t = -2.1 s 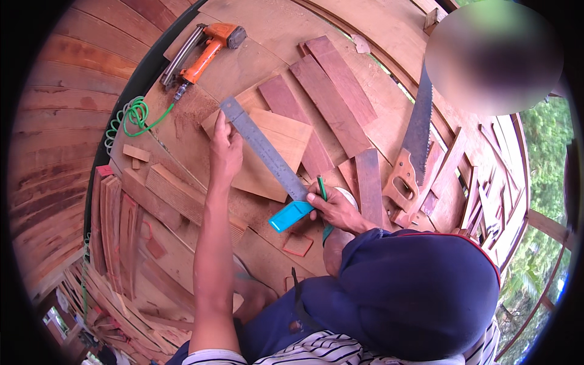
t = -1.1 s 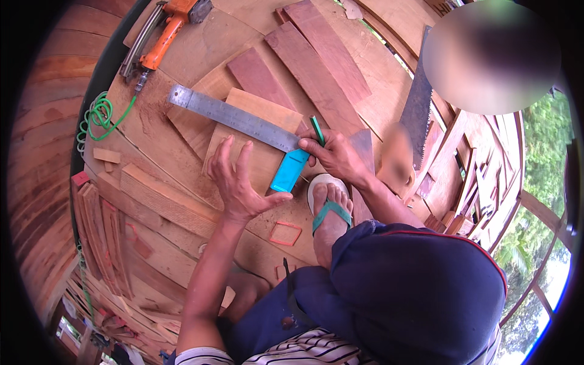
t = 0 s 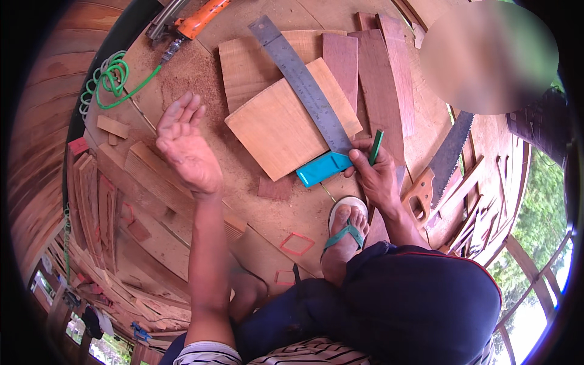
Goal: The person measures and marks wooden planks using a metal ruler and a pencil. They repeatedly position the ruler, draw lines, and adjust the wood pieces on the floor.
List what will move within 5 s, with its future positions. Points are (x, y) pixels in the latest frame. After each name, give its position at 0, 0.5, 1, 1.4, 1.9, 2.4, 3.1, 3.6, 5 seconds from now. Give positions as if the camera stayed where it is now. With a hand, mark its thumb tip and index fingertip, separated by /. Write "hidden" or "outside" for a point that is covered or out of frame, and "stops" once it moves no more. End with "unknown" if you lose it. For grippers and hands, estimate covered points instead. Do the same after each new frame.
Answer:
metal try square with blue handle: (308, 93) (297, 92) (296, 92) (294, 91) (288, 101) (292, 94) stops
green pencil: (375, 149) (366, 145) (365, 143) (368, 149) (353, 153) (366, 154) (358, 155) (353, 155) (364, 156)
left hand: (156, 147)/(175, 98) (320, 191)/(317, 120) (311, 183)/(314, 119) (308, 182)/(311, 122) (311, 189)/(306, 124) (314, 188)/(311, 124) (309, 184)/(308, 125) (307, 184)/(305, 125) (309, 187)/(311, 125)
right hand: (348, 151)/(346, 145) (344, 146)/(339, 144) (343, 145)/(339, 145) (341, 153)/(344, 146) (333, 157)/(335, 148) (343, 158)/(340, 147) stops

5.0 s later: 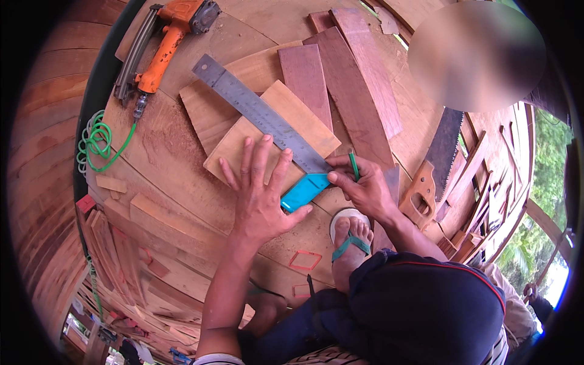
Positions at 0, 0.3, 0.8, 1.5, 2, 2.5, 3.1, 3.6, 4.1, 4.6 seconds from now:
green pencil: (354, 165) (354, 166) (346, 168) (337, 166) (337, 166) (337, 166) (369, 130) (299, 97) (292, 102) (337, 152)
small light square wooden board: (272, 146) (272, 145) (268, 147) (264, 146) (265, 146) (265, 145) (264, 140) (265, 141) (264, 140) (267, 130)
right hand: (329, 175)/(326, 163) (329, 175)/(328, 164) (325, 178)/(324, 168) (321, 177)/(320, 163) (322, 177)/(319, 163) (322, 176)/(321, 162) (336, 126)/(326, 121) (275, 100)/(273, 93) (271, 105)/(271, 98) (327, 159)/(330, 152)

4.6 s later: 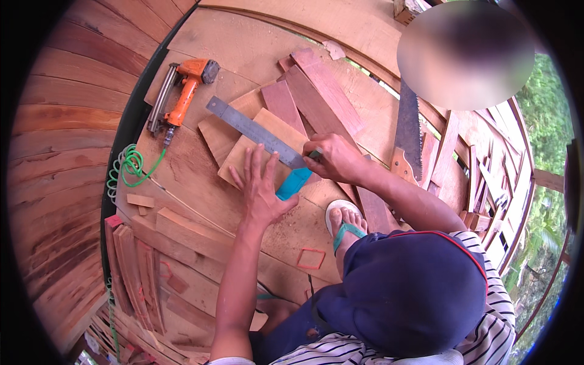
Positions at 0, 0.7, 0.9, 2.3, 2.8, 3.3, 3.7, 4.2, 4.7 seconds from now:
metal try square with blue handle: (262, 138) (295, 136) (423, 105) (501, 154) (464, 155) (462, 147) (469, 147) (478, 148) (471, 161)
green pencil: (314, 154) (344, 151) (441, 162) (497, 178) (463, 172) hidden hidden hidden hidden
small light square wooden board: (265, 155) (260, 155) (264, 152) (204, 149) (176, 172) (182, 178) (183, 176) (179, 160) (196, 159)
left hand: (293, 196)/(275, 153) (245, 168)/(221, 150) (203, 171)/(197, 166) (148, 171)/(153, 156) (139, 203)/(143, 189) (151, 210)/(149, 198) (154, 208)/(153, 194) (167, 202)/(165, 187) (180, 202)/(176, 185)
right hand: (307, 160)/(309, 156) (330, 163)/(329, 165) (426, 161)/(422, 161) (489, 179)/(487, 179) (457, 179)/(456, 184) (452, 178)/(457, 180) (467, 173)/(470, 173) (457, 158)/(460, 157) (452, 166)/(455, 167)

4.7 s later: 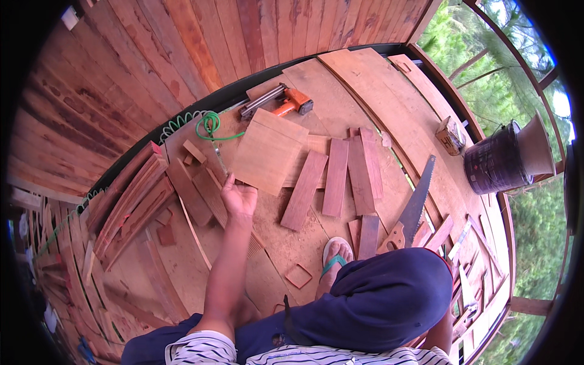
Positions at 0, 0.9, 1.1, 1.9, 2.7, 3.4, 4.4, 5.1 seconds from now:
green pencil: hidden (405, 228) (281, 210) (346, 169) (357, 154) (342, 225) (425, 255) (435, 270)
small light square wooden board: (268, 151) (239, 155) (247, 153) (269, 190) (272, 200) (280, 168) stops
larger light wooden board: (310, 160) (310, 160) (310, 160) (310, 160) (325, 145) (316, 195) stops
short reddish wooden plank: (335, 177) (335, 177) (335, 177) (372, 169) (373, 194) stops
short reddish wooden plank: (304, 191) (304, 191) (303, 187) (357, 184) (360, 175) stops
left hand: (230, 172)/(235, 161) (206, 175)/(212, 166) (211, 173)/(216, 164) (225, 187)/(233, 181) (238, 198)/(240, 192) (243, 187)/(236, 181) (289, 208)/(291, 210) (280, 207)/(283, 203)
right hand: (436, 258)/(438, 260) (399, 234)/(402, 232) (291, 210)/(290, 204) (341, 179)/(345, 168) (356, 154)/(362, 147) (342, 228)/(347, 218) (418, 257)/(423, 255) (427, 270)/(431, 270)

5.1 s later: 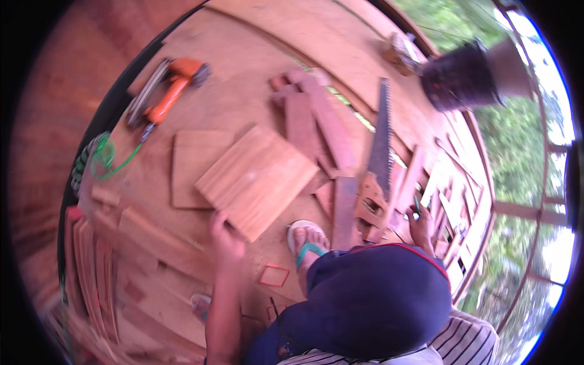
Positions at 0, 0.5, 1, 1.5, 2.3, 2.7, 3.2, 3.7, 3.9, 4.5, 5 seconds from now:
metal try square with blue handle: (430, 187) (430, 183) (430, 178) (442, 147) (95, 177) (63, 196) (90, 123) (250, 154) (227, 176) (225, 171) (231, 162)
green pencil: (417, 206) (428, 188) (437, 182) (451, 173) (211, 124) (227, 178) (251, 241) (317, 209) (301, 198) (274, 194) (273, 196)
larger light wooden board: (256, 182) (218, 168) (216, 165) (216, 165) (219, 166) (244, 178) (208, 194) stops
left hand: (220, 212)/(221, 203) (183, 196)/(185, 198) (148, 203)/(146, 198) (244, 207)/(235, 192) (111, 248)/(117, 237) (99, 264)/(104, 254) (104, 222)/(114, 206) (308, 241)/(281, 186) (291, 230)/(264, 192) (259, 236)/(243, 182) (248, 227)/(240, 182)
right hand: (409, 209)/(413, 207) (424, 195)/(427, 199) (422, 201)/(428, 202) (432, 183)/(425, 182) (221, 144)/(218, 116) (266, 162)/(272, 147) (248, 251)/(247, 255) (298, 236)/(292, 210) (283, 214)/(280, 207) (266, 206)/(269, 205) (265, 206)/(261, 194)

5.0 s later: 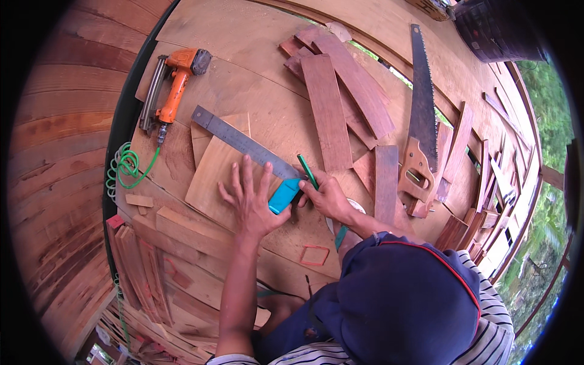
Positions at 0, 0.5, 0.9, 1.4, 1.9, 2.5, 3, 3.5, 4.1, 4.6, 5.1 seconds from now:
metal try square with blue handle: (250, 148) (247, 148) (247, 149) (248, 149) (251, 147) (311, 111) (320, 106) (308, 122) (293, 168) (270, 192) (261, 199)
green pencil: (308, 172) (305, 173) (305, 172) (307, 171) (310, 169) (372, 157) (383, 158) (368, 168) (306, 231) (332, 150) (231, 119)
small light square wooden board: (212, 133) (212, 133) (212, 133) (212, 133) (212, 133) (212, 133) (212, 133) (234, 142) (240, 137) stops
larger light wooden board: (235, 175) (235, 176) (238, 177) (236, 175) (234, 180) (236, 182) (294, 211) (296, 203) stops
left hand: (284, 206)/(270, 162) (284, 204)/(267, 163) (284, 205)/(266, 163) (285, 204)/(267, 163) (289, 205)/(270, 161) (215, 177)/(194, 174) (263, 185)/(253, 195) (263, 175)/(217, 153) (287, 184)/(293, 183) (263, 187)/(268, 188) (259, 197)/(266, 199)
right hand: (300, 183)/(295, 170) (297, 184)/(292, 169) (297, 183)/(290, 169) (299, 182)/(292, 169) (301, 180)/(296, 168) (355, 168)/(351, 153) (366, 170)/(362, 154) (352, 184)/(347, 170) (296, 249)/(289, 233) (311, 166)/(310, 160) (277, 140)/(223, 110)

